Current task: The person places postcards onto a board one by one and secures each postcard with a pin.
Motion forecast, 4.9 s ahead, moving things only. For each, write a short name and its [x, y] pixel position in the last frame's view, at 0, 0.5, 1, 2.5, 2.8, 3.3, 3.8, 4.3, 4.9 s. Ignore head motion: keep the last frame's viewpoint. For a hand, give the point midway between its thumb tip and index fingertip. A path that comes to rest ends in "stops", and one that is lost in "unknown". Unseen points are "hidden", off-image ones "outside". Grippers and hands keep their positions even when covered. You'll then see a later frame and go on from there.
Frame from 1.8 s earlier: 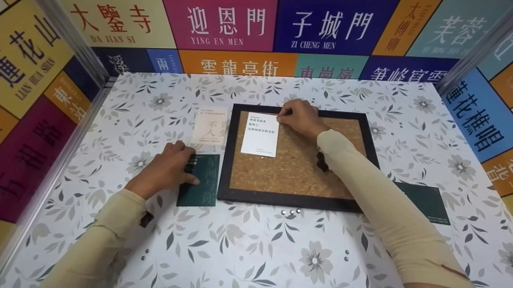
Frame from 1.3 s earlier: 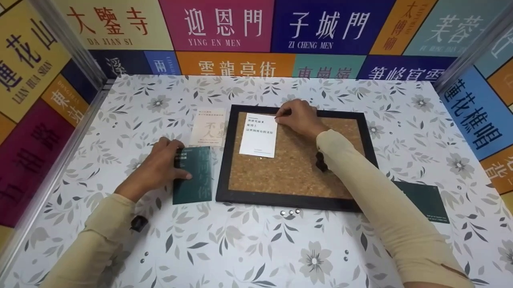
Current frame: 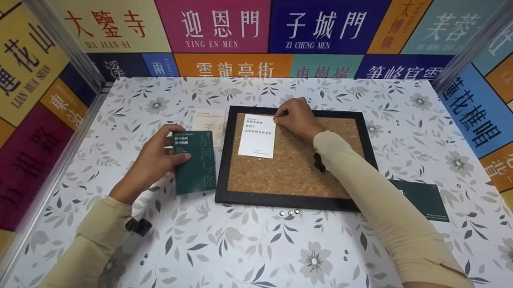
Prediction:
dark green portrait postcard: [195, 162] [195, 151] [212, 155] [266, 163] [273, 163] [283, 165] [289, 167] stops
left hand: [194, 140] [191, 130] [209, 134] [265, 141] [273, 142] [284, 142] [290, 144] [290, 148] [289, 150]

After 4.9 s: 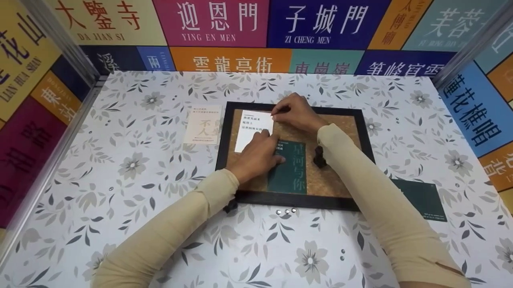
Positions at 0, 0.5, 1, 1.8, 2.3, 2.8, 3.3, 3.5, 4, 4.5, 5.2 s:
left hand: [287, 148] [290, 148] [288, 150] [281, 152] [285, 167] [285, 170] stops
right hand: [278, 112] [278, 112] [278, 112] [278, 113] [278, 112] [278, 113] [277, 113] [277, 112] [280, 112] [285, 116] [296, 130]

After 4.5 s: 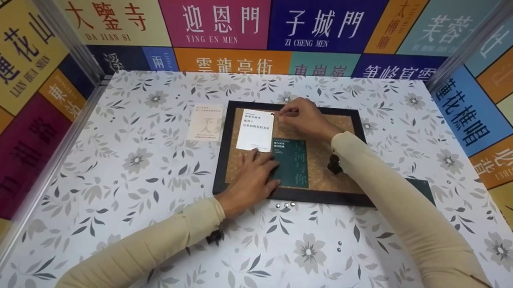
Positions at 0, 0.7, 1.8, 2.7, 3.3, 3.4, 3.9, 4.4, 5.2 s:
right hand: [284, 114] [295, 128] [296, 171] [299, 203] [299, 203] [299, 203] [301, 202] [306, 210] [305, 209]

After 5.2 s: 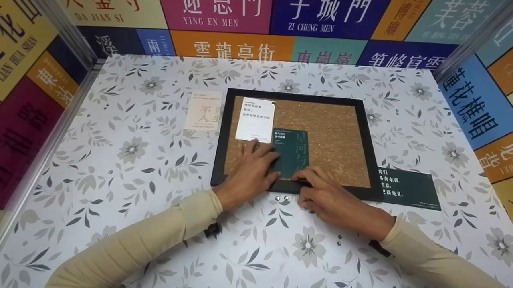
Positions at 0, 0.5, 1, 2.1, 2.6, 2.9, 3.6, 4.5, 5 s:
silver thumbtack: [301, 202] [302, 209] [307, 184] [311, 150] [311, 142] [308, 137] [305, 133] stops
right hand: [306, 202] [307, 206] [311, 182] [317, 148] [315, 140] [312, 136] [310, 129] stops

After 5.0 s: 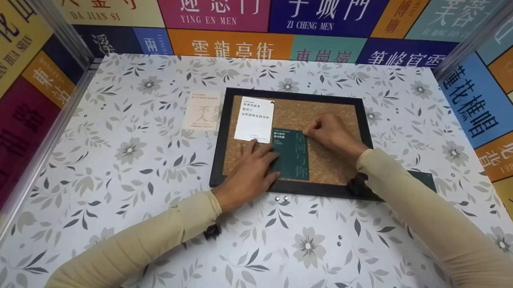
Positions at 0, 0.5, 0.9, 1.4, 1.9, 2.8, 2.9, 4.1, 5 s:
right hand: [311, 130] [310, 130] [310, 130] [311, 131] [310, 130] [311, 131] [311, 131] [355, 144] [385, 163]

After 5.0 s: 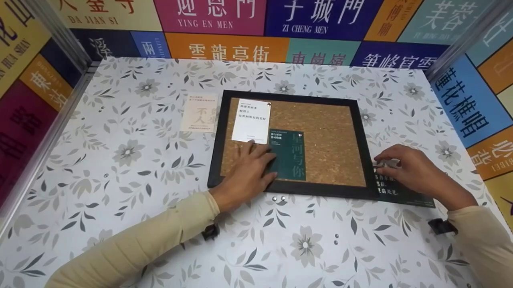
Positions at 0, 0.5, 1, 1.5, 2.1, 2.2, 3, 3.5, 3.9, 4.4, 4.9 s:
dark green landscape postcard: [402, 188] [402, 186] [403, 189] [410, 192] [410, 182] [409, 179] [404, 164] [375, 162] [365, 160] [353, 160] [345, 162]
right hand: [380, 163] [389, 175] [397, 179] [407, 171] [413, 158] [413, 155] [409, 141] [377, 140] [358, 140] [342, 140] [331, 143]

